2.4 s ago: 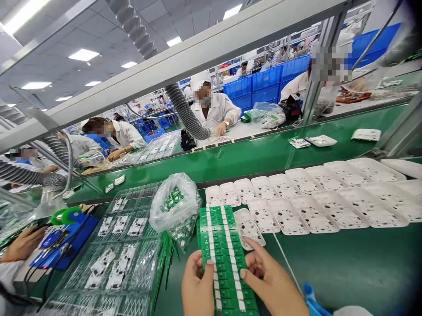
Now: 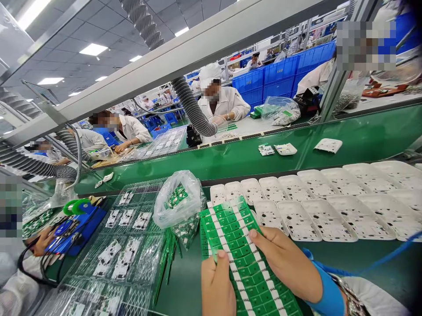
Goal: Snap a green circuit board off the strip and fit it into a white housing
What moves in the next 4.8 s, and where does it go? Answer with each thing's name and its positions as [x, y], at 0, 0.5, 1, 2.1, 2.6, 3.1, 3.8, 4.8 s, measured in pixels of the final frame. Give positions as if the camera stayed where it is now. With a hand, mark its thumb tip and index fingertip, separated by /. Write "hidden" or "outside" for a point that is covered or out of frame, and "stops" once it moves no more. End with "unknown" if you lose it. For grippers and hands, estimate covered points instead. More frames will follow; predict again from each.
green circuit board strip: [256, 259] [257, 259] [260, 248] [201, 198] [192, 193] [195, 190] [188, 187] [191, 188]
green circuit board strip: [228, 262] [229, 258] [215, 260] [198, 221] stops
left hand: [224, 247]/[228, 267] [224, 233]/[230, 252] [213, 232]/[215, 239] [170, 182]/[170, 191] [181, 187]/[180, 196] [173, 186]/[167, 197] [176, 184]/[176, 196] [175, 187]/[174, 195]
right hand: [242, 232]/[251, 254] [247, 220]/[242, 225] [246, 209]/[239, 210] [184, 183]/[186, 187] [180, 184]/[190, 188] [181, 181]/[190, 185] [185, 186]/[189, 191] [181, 182]/[187, 187]

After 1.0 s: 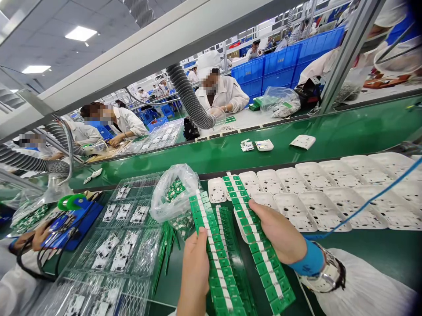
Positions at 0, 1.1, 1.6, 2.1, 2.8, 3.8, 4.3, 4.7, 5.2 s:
green circuit board strip: [257, 240] [198, 192] [189, 187] [193, 183] [185, 181] [189, 182] [181, 182] [190, 180] [177, 178]
green circuit board strip: [212, 253] [195, 215] stops
left hand: [210, 225]/[213, 232] [166, 176]/[167, 184] [178, 181]/[177, 190] [170, 180]/[164, 191] [172, 178]/[173, 189] [172, 181]/[171, 189] [179, 182]/[177, 193] [175, 183]/[172, 193] [178, 179]/[179, 188]
right hand: [244, 202]/[237, 203] [181, 177]/[183, 180] [177, 178]/[187, 182] [178, 174]/[187, 179] [181, 180]/[186, 185] [178, 176]/[184, 180] [178, 180]/[190, 182] [179, 174]/[188, 179] [178, 176]/[187, 182]

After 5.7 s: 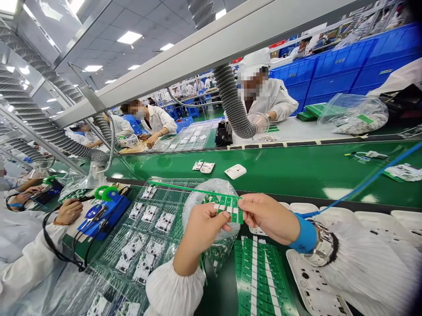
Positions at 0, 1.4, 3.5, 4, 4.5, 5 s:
green circuit board strip: [228, 207] [213, 206] hidden hidden hidden hidden
white plastic housing: [235, 171] [235, 171] [184, 167] [187, 161] [190, 157] [194, 152]
small wired component assembly: [369, 156] [369, 156] [369, 156] [369, 156] [369, 156] [238, 144]
left hand: [230, 212]/[230, 222] [213, 210]/[213, 225] [185, 167]/[181, 169] [186, 164]/[182, 161] unknown
right hand: [233, 203]/[243, 214] [224, 204]/[226, 209] unknown

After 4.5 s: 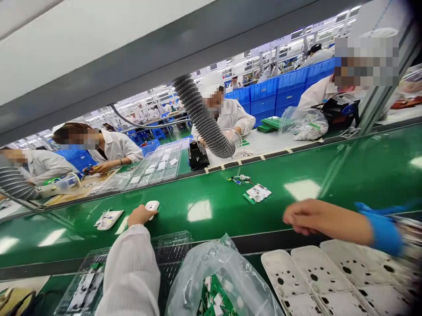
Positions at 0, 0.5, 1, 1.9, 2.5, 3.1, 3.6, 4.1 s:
small wired component assembly: [240, 179] [230, 179] hidden hidden hidden hidden hidden hidden
right hand: [287, 215]/[292, 228] [230, 179]/[233, 181] unknown

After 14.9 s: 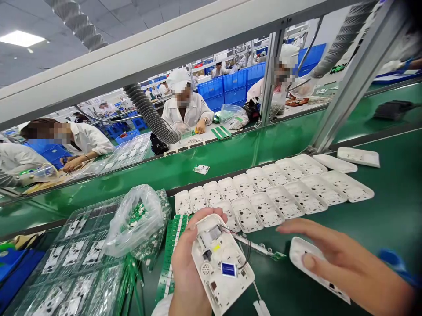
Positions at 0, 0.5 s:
small wired component assembly: [219, 250] [227, 253]
left hand: [196, 222]/[209, 212] [209, 226]/[218, 215]

